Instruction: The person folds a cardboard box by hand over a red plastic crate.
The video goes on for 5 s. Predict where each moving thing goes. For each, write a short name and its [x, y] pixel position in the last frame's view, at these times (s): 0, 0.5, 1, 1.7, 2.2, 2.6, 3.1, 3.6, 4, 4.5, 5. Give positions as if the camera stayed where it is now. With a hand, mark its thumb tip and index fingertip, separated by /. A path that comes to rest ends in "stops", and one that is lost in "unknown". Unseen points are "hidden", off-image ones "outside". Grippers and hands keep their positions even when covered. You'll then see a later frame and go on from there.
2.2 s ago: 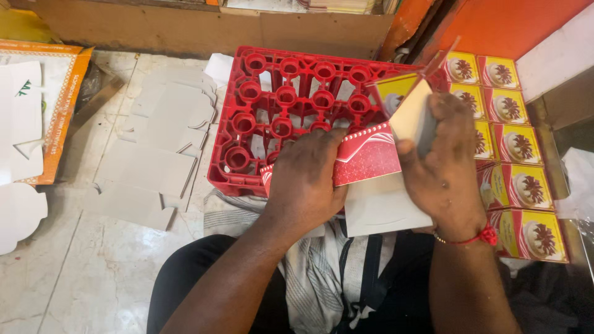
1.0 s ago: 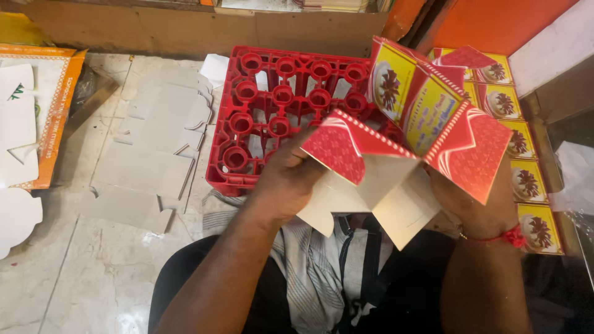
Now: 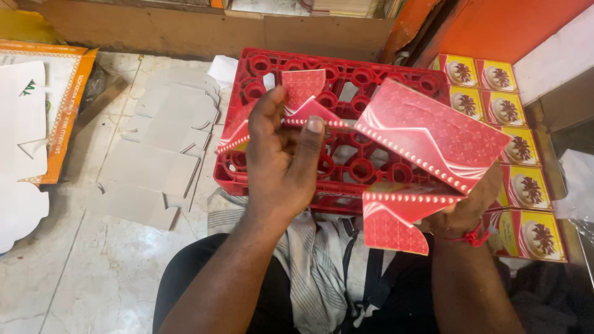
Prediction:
red and yellow cardboard cake box: [381, 153] [357, 139] [352, 138] [352, 140] [355, 145] [360, 151] [375, 179] [379, 200] [371, 206] [366, 229] [354, 100]
left hand: [312, 122]/[277, 89] [302, 120]/[285, 97] [366, 163]/[355, 133] [369, 172]/[358, 148] [360, 189]/[363, 163] [359, 212]/[351, 196] [343, 145]/[317, 112] [334, 141]/[328, 137] [356, 174]/[368, 166] [349, 196]/[361, 190] [385, 187]/[367, 154]
right hand: [446, 159]/[434, 136] [429, 154]/[420, 144] [411, 152]/[416, 153] [403, 170]/[418, 165] [408, 177]/[405, 168] [419, 137]/[463, 101] [426, 154]/[439, 144] [439, 164]/[455, 166] [407, 181]/[406, 179] [401, 184]/[403, 180] [424, 165]/[434, 138]

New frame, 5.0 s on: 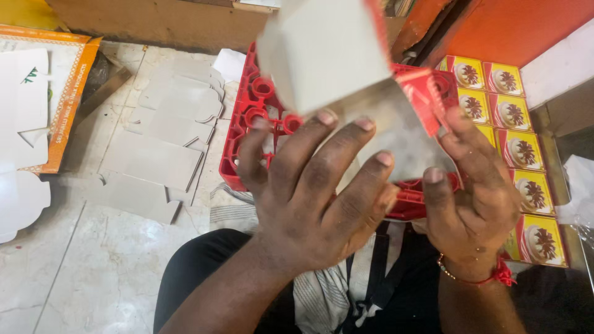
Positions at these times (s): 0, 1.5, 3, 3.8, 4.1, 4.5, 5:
red and yellow cardboard cake box: [367, 97] [422, 104] [417, 105] [401, 133] [388, 138] [347, 101] [341, 105]
left hand: [397, 188]/[381, 154] [352, 151]/[342, 134] [357, 166]/[348, 163] [336, 142]/[324, 114] [368, 185]/[349, 133] [337, 143]/[314, 104] [322, 136]/[310, 110]
right hand: [435, 166]/[447, 138] [417, 142]/[428, 120] [370, 156]/[404, 129] [446, 147]/[414, 114] [436, 132]/[413, 117] [447, 128]/[462, 110] [378, 168]/[385, 161]

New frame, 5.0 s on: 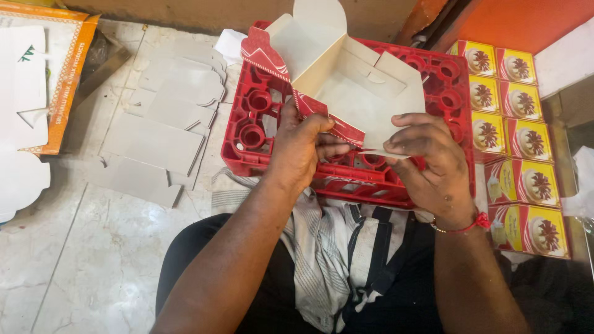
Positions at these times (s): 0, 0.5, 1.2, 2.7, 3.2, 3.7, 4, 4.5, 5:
red and yellow cardboard cake box: [348, 88] [370, 93] [376, 88] [377, 86] [362, 91] [392, 81] [390, 82] [375, 104] [385, 111]
left hand: [327, 121]/[315, 94] [357, 134]/[319, 82] [361, 144]/[332, 93] [378, 137]/[312, 83] [329, 99]/[318, 82] [376, 135]/[344, 83] [379, 148]/[356, 85] [349, 120]/[312, 65] [364, 134]/[355, 90]
right hand: [385, 156]/[393, 149] [388, 139]/[402, 138] [376, 145]/[391, 140] [388, 132]/[460, 93] [382, 137]/[434, 106] [388, 138]/[446, 94] [386, 142]/[439, 103] [366, 156]/[412, 129] [417, 168]/[440, 132]

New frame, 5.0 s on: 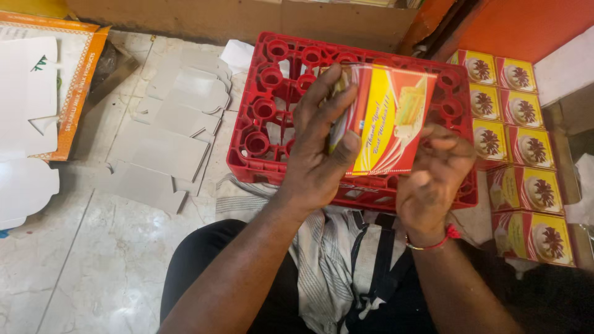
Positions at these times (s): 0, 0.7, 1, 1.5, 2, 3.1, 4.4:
red and yellow cardboard cake box: [382, 119] [398, 127] [395, 132] [419, 141] [446, 132] [452, 117] [400, 126]
left hand: [362, 140]/[354, 98] [397, 184]/[384, 138] [400, 187]/[358, 104] [386, 188]/[389, 115] [419, 182]/[452, 114] [395, 122]/[387, 98] [389, 118]/[384, 100]
right hand: [414, 173]/[436, 139] [494, 137]/[443, 122] [433, 151]/[434, 99] [473, 148]/[445, 98] [477, 143]/[467, 99] [487, 147]/[502, 93] [486, 125]/[432, 105]

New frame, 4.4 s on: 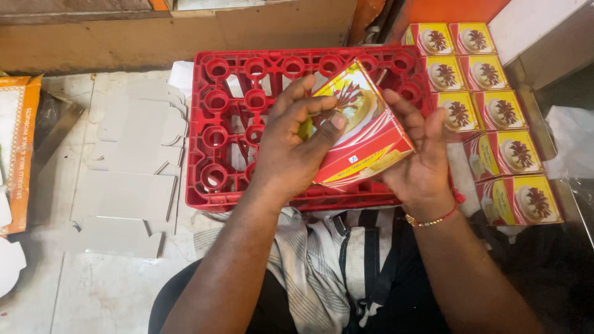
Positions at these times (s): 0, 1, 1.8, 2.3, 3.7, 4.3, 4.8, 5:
red and yellow cardboard cake box: [357, 125] [375, 139] [377, 141] [376, 146] [352, 103] [370, 140] [380, 137] [384, 133]
left hand: [341, 121]/[334, 101] [349, 136]/[345, 100] [353, 154]/[354, 115] [363, 143]/[351, 103] [339, 117]/[315, 106] [342, 133]/[331, 101] [360, 147]/[359, 110] [366, 160]/[367, 107]
right hand: [443, 109]/[387, 94] [427, 99]/[387, 97] [420, 99]/[383, 97] [424, 98]/[382, 94] [406, 127]/[397, 103] [398, 151]/[414, 87] [401, 154]/[430, 92] [393, 157]/[441, 101]

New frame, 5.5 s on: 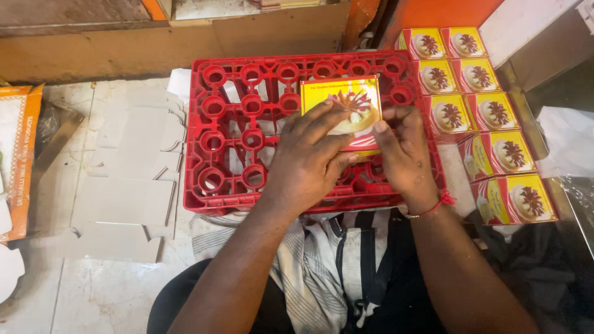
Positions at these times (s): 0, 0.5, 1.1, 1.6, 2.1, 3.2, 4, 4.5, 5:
red and yellow cardboard cake box: [342, 116] [347, 113] [348, 114] [392, 116] [457, 180] [457, 158] [474, 155] stops
flat grey cardboard box blank: [130, 178] [130, 178] [130, 178] [130, 178] [130, 178] [130, 178] [130, 178] [141, 183] [124, 161]
left hand: [351, 156]/[348, 137] [320, 123]/[312, 98] [339, 144]/[327, 105] [358, 159]/[359, 124] [362, 170]/[356, 143] [368, 172]/[362, 157] [163, 187]/[130, 171] [175, 220]/[158, 217] [135, 197]/[116, 207]
right hand: [379, 126]/[385, 115] [380, 117]/[378, 93] [365, 147]/[372, 97] [390, 166]/[410, 116] [446, 197]/[466, 186] [434, 178]/[456, 164] [395, 131]/[416, 115] [319, 184]/[324, 166] [319, 182]/[323, 169]

